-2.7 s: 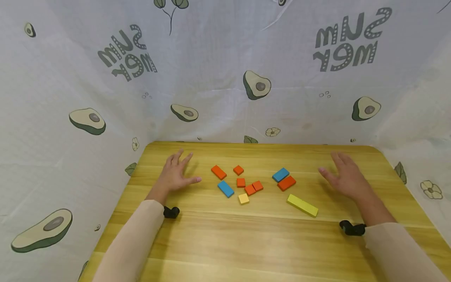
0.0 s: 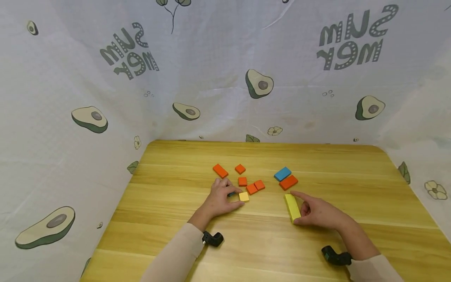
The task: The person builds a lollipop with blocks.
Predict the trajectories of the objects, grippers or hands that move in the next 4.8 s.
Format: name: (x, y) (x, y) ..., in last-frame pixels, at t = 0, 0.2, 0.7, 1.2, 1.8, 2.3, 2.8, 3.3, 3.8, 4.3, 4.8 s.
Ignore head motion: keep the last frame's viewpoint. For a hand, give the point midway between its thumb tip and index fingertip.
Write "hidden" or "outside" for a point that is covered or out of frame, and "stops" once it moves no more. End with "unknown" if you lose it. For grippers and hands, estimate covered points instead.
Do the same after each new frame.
long yellow block: (292, 208) (292, 208) (291, 210) (281, 210) (255, 215) (248, 218) stops
right hand: (301, 208) (302, 210) (302, 213) (290, 214) (264, 218) (258, 221) stops

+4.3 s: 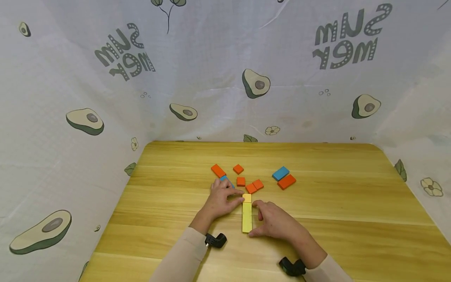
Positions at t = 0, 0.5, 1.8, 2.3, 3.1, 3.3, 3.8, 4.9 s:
orange rectangular block: (287, 182) (287, 182) (287, 181) (286, 181) (282, 185) (282, 186) (281, 185) (258, 196)
left hand: (253, 198) (254, 199) (257, 209) stops
right hand: (259, 222) (259, 222) (298, 183) (295, 182) (297, 189) (297, 189) (295, 189) (272, 199)

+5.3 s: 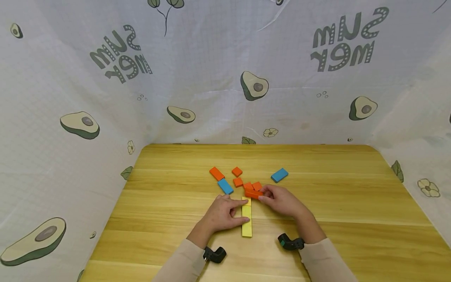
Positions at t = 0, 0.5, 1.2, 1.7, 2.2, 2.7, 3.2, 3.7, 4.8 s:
right hand: (268, 198) (264, 197) (264, 194) (264, 195) (263, 196) (263, 196) (263, 196) (264, 187) (255, 185)

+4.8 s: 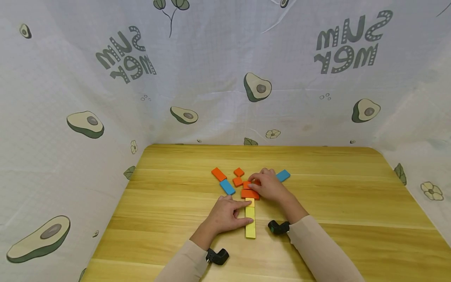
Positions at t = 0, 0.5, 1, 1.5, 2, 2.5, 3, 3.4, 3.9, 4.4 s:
right hand: (257, 186) (256, 187) (256, 187) (267, 179) (272, 182) (270, 183) stops

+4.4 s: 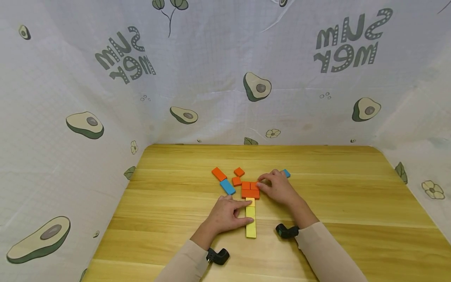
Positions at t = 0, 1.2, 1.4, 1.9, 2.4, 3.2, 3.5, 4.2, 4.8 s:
blue rectangular block: (285, 174) (280, 174) (280, 175) (280, 176) (269, 182) (264, 183) stops
right hand: (267, 183) (291, 174) (291, 175) (290, 178) (279, 182) (276, 181) stops

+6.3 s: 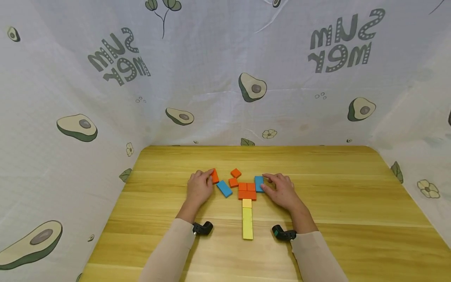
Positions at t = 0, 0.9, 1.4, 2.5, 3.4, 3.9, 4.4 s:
orange rectangular block: (214, 176) (211, 178) (227, 207) (231, 192) (233, 187) (235, 184) (235, 183)
blue rectangular block: (224, 189) (224, 189) (224, 189) (223, 178) (224, 175) stops
small orange square block: (233, 183) (233, 183) (233, 183) (237, 180) (237, 176) (238, 173) (238, 172)
left hand: (221, 174) (219, 180) (234, 209) (240, 194) (241, 187) (242, 183) (243, 183)

